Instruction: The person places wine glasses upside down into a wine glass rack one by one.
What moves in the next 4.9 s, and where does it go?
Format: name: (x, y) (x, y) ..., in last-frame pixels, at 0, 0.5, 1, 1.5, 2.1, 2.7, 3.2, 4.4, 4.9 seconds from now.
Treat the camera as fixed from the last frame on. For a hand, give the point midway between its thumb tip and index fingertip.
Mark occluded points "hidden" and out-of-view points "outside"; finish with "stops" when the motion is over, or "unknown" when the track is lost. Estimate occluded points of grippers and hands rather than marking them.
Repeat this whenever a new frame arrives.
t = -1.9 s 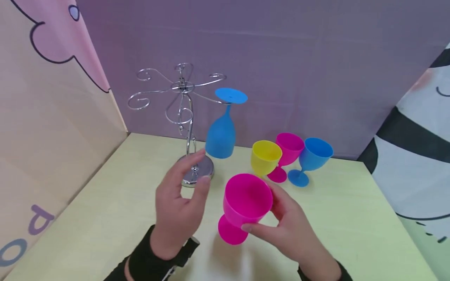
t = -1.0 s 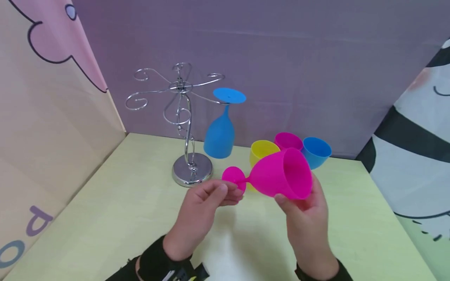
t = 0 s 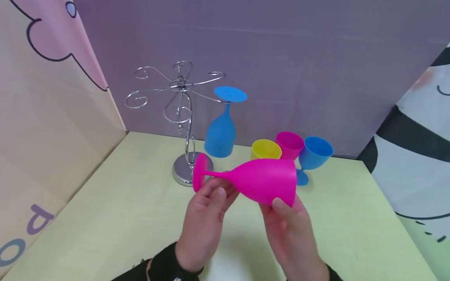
pink plastic wine glass: (253, 180) (243, 184) (241, 184) (232, 180) (222, 183) (228, 196) (228, 198) (241, 191) (252, 184)
left hand: (230, 180) (215, 171) (215, 173) (206, 168) (205, 163) (223, 181) (226, 187) (228, 186) (237, 188)
right hand: (274, 180) (261, 186) (259, 187) (268, 183) (282, 180) (250, 198) (238, 207) (247, 200) (255, 196)

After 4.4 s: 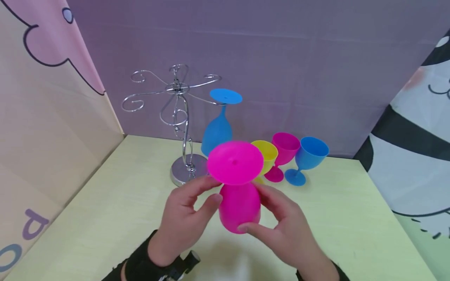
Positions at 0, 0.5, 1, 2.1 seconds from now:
pink plastic wine glass: (238, 191) (248, 185) stops
left hand: (224, 187) (233, 189) (237, 195) (237, 193)
right hand: (243, 201) (252, 196) (251, 195) (251, 192)

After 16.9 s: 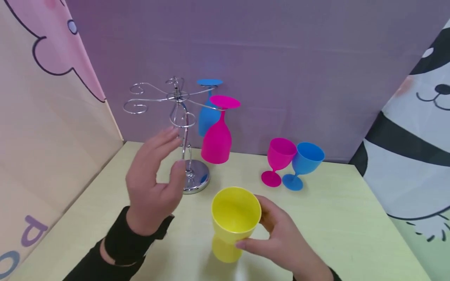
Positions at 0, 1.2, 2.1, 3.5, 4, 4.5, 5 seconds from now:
yellow plastic wine glass: (233, 222) (256, 196) (272, 182) (237, 194) (235, 194) (234, 193) (222, 187)
left hand: (182, 149) (194, 173) (243, 210) (208, 179) (207, 178) (206, 178) (197, 172)
right hand: (239, 215) (260, 193) (288, 183) (250, 198) (249, 198) (250, 199) (255, 194)

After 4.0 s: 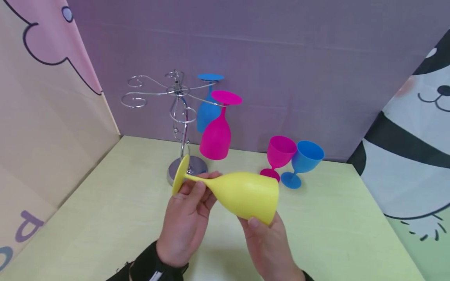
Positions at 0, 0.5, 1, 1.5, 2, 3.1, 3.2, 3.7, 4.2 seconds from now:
yellow plastic wine glass: (236, 193) (235, 192) (223, 186) (218, 193) (214, 200) (219, 207) (219, 207) (219, 209) (217, 211)
left hand: (208, 176) (207, 176) (197, 169) (197, 168) (206, 179) (217, 194) (218, 193) (214, 191) (211, 190)
right hand: (249, 197) (251, 197) (256, 193) (255, 194) (249, 200) (228, 217) (228, 216) (228, 219) (226, 219)

